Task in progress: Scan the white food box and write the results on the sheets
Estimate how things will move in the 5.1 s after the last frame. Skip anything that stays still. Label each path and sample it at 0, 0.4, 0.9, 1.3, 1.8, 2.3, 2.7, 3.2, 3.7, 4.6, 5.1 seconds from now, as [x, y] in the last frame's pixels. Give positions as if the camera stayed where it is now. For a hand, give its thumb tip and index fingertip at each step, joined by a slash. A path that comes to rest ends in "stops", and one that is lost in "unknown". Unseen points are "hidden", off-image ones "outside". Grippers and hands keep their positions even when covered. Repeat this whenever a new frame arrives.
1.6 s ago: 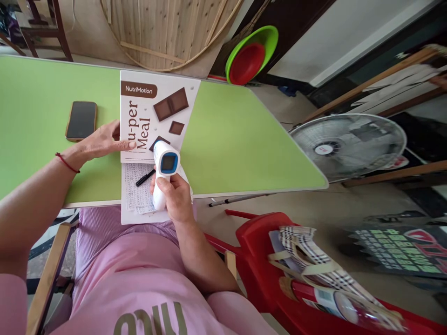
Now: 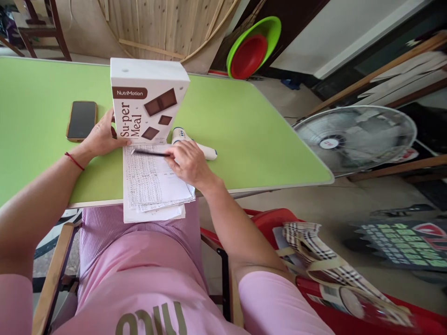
black pen: [152, 153] [189, 148] [186, 150] [185, 151] [186, 149] [185, 150] [186, 150] [190, 149] [188, 150] [190, 149] [162, 177]
right hand: [164, 157]/[164, 159] [159, 149]/[164, 150] [161, 151]/[164, 154] [161, 152]/[163, 155] [162, 151]/[164, 154] [161, 151]/[164, 154] [162, 151]/[165, 154] [164, 150]/[168, 153] [164, 151]/[167, 154] [165, 148]/[168, 152] [176, 163]/[167, 166]

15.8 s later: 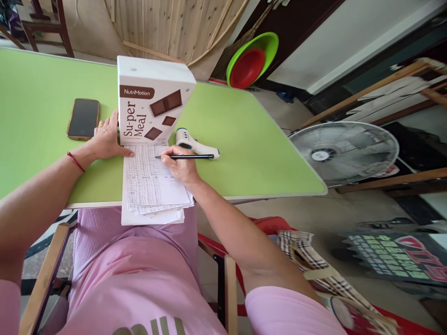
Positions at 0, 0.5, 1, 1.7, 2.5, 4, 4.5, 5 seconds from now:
white Super Meal food box: [153, 101] [153, 101] [153, 101] [153, 101] [152, 101] hidden [149, 98] [157, 117]
white and blue handheld scanner: [195, 145] [195, 145] [195, 145] [195, 145] [195, 145] [195, 145] [191, 143] [225, 164]
black pen: [186, 156] [186, 156] [188, 156] [191, 156] [191, 155] [185, 174] [175, 175] [175, 175]
right hand: [160, 157]/[162, 160] [160, 156]/[162, 160] [162, 155]/[164, 160] [164, 155]/[165, 159] [166, 154]/[166, 159] [175, 152]/[166, 154] [197, 156]/[194, 135] [193, 183]/[192, 159]

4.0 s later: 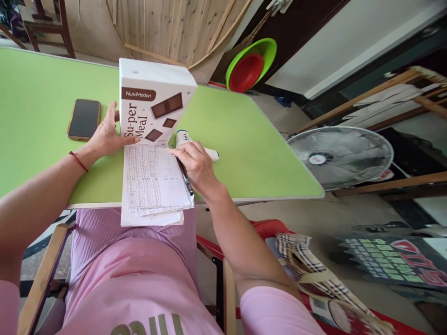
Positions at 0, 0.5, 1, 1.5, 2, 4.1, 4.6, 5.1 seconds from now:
white Super Meal food box: hidden [149, 100] [157, 119] [158, 113] [158, 113] [147, 102] [146, 104] [150, 104]
white and blue handheld scanner: [191, 143] [190, 145] [224, 166] [168, 170] [170, 170] [182, 142] [189, 145] [189, 145]
black pen: [184, 176] [174, 176] [174, 176] [174, 176] [174, 176] [174, 176] [173, 173] [208, 161]
right hand: [174, 154]/[165, 155] [196, 158]/[193, 137] [192, 185]/[191, 161] [160, 178]/[155, 183] [159, 177]/[154, 181] [180, 149]/[184, 141] [167, 167]/[167, 159] [176, 144]/[172, 146]

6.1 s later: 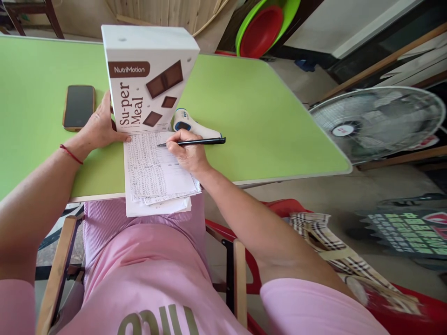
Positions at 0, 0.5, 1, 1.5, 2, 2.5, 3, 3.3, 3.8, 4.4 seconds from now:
black pen: [193, 141] [194, 143] [195, 142] [196, 142] [195, 143] [198, 141] [199, 141] [197, 141] [199, 142] [184, 163]
left hand: [137, 141]/[121, 95] [134, 142]/[124, 92] [133, 141]/[123, 91] [134, 142]/[122, 92] [135, 141]/[123, 91] [134, 142]/[122, 91] [135, 142]/[122, 91] [134, 140]/[123, 91] [134, 142]/[124, 92] [132, 132]/[123, 98]
right hand: [160, 140]/[168, 148] [162, 142]/[170, 148] [166, 141]/[170, 147] [167, 143]/[171, 147] [169, 143]/[172, 147] [172, 140]/[174, 145] [172, 142]/[174, 146] [170, 141]/[173, 146] [171, 140]/[173, 145] [186, 147]/[170, 147]

